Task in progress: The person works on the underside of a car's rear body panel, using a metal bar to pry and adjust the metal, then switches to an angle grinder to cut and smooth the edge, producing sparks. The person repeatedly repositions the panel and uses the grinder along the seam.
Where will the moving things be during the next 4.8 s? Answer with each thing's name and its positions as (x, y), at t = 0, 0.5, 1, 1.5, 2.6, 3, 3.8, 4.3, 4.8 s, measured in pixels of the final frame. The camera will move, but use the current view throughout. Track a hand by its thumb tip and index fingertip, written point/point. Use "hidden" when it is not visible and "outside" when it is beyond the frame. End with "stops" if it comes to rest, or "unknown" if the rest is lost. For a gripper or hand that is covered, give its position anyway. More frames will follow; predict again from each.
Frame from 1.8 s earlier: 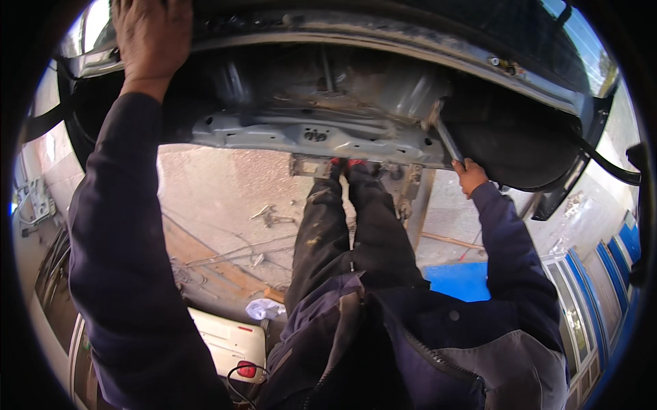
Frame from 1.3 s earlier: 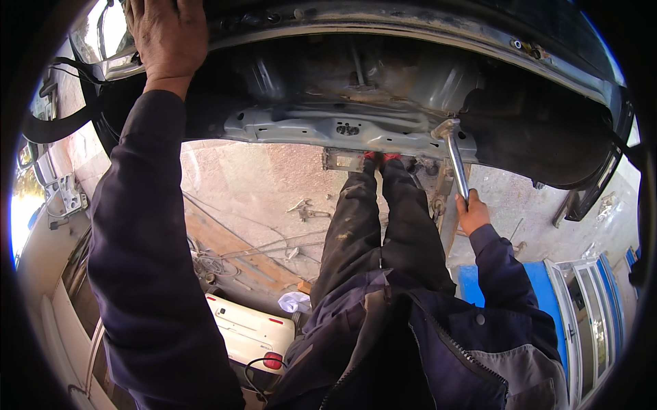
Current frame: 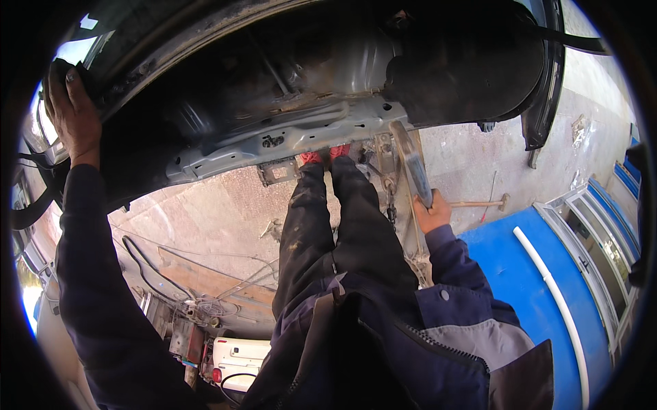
steel hammer with tubular metal handle: (414, 164) (420, 180) (418, 150) (418, 142) (396, 151) (406, 154) (418, 157) (372, 156) (369, 164)
right hand: (416, 199)/(423, 196) (414, 209)/(422, 204) (413, 181)/(425, 182) (408, 175)/(419, 185) (405, 188)/(419, 188) (413, 185)/(424, 189) (415, 183)/(418, 196) (368, 194)/(368, 204) (367, 202)/(369, 208)

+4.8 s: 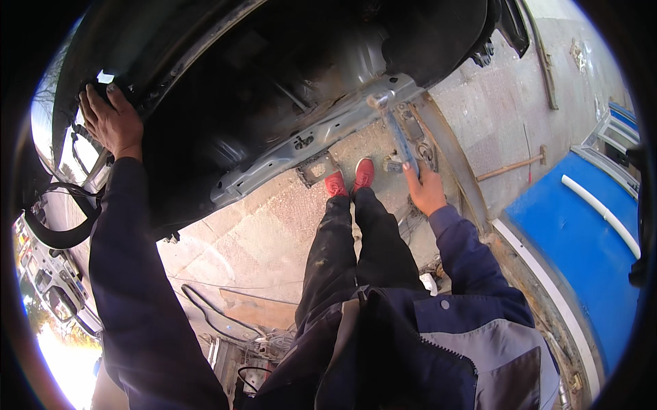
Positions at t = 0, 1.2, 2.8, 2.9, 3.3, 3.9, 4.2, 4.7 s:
steel hammer with tubular metal handle: (396, 133) (350, 172) (371, 171) (371, 172) (362, 171) (364, 164) (364, 165) (379, 167)
left hand: (112, 84)/(88, 82) (112, 86)/(88, 83) (282, 135)/(270, 134) (283, 136)/(271, 135) (292, 145)/(284, 137) (294, 148)/(287, 139) (293, 148)/(288, 139) (294, 150)/(288, 144)
right hand: (406, 167)/(412, 177) (354, 210)/(360, 222) (365, 170)/(361, 175) (363, 171)/(360, 177) (359, 165)/(356, 168) (362, 159)/(359, 162) (362, 159)/(360, 164) (354, 178)/(362, 174)

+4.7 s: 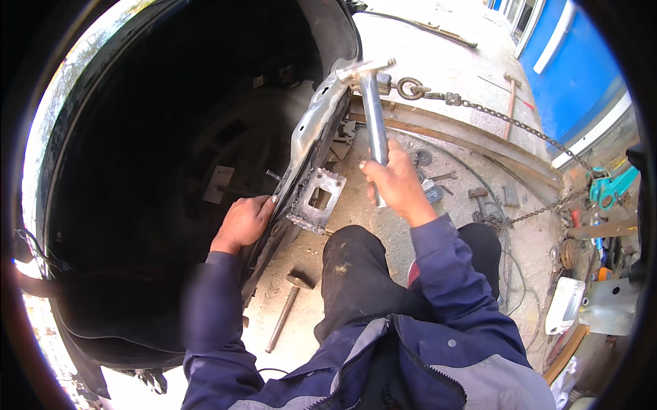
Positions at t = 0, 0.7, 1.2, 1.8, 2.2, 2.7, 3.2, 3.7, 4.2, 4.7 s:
steel hammer with tubular metal handle: (375, 118) (353, 106) (333, 145) (336, 148) (400, 191) (373, 184) (360, 187) (349, 187) (343, 174) (361, 159)
right hand: (365, 163)/(373, 157) (363, 137)/(371, 136) (358, 186)/(359, 180) (365, 184)/(362, 178) (395, 188)/(390, 200) (366, 189)/(362, 196) (355, 192)/(354, 200) (345, 191)/(343, 200) (339, 173)/(339, 183) (361, 160)/(364, 171)

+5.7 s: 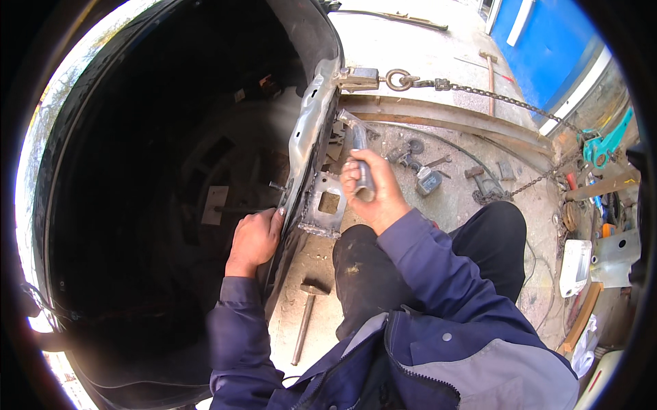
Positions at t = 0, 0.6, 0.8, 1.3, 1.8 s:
steel hammer with tubular metal handle: (361, 152) (377, 151) (401, 195) (399, 223) (394, 223)
right hand: (354, 150)/(357, 158) (376, 156)/(377, 163) (399, 186)/(399, 190) (393, 214)/(394, 218) (392, 228)/(389, 231)

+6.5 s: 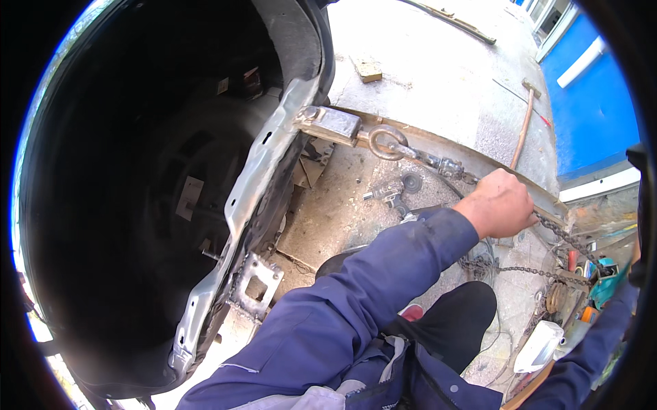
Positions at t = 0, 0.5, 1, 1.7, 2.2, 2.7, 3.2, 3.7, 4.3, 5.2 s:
steel hammer with tubular metal handle: hidden hidden (437, 330) (360, 269) (355, 253) (356, 207) (339, 226) (362, 252) (337, 257) (341, 248)
left hand: (532, 223)/(512, 211) (526, 213)/(505, 196) (528, 208)/(514, 192) (253, 168)/(232, 137) (253, 166)/(233, 138) (257, 170)/(236, 141) (260, 172)/(240, 142) (260, 172)/(240, 142) (258, 166)/(244, 144) (261, 158)/(254, 153)

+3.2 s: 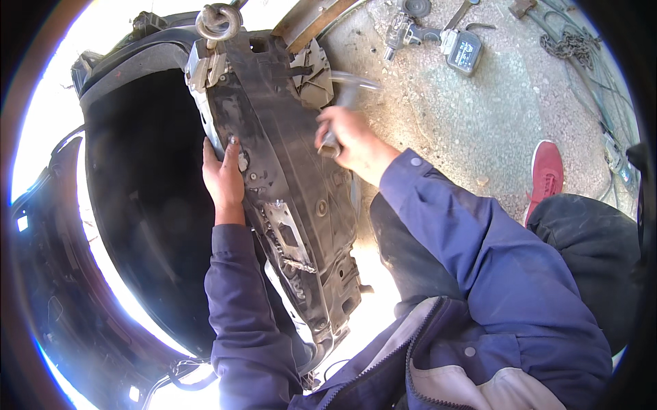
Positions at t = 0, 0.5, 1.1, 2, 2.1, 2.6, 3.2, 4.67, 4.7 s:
steel hammer with tubular metal handle: (341, 111) (409, 115) (380, 141) (368, 129) (397, 134) (369, 157) (363, 146) (363, 261) (355, 250)
left hand: (234, 140)/(214, 136) (233, 139)/(215, 135) (231, 137)/(218, 133) (212, 136)/(223, 132) (215, 135)/(222, 132) (218, 132)/(218, 124) (223, 157)/(218, 141) (279, 260)/(285, 256) (279, 260)/(285, 256)
right hand: (326, 119)/(328, 120) (375, 111)/(376, 113) (350, 146)/(353, 148) (358, 139)/(363, 140) (385, 132)/(387, 133) (369, 149)/(378, 152) (388, 108)/(398, 116) (406, 265)/(420, 258) (409, 256)/(424, 248)

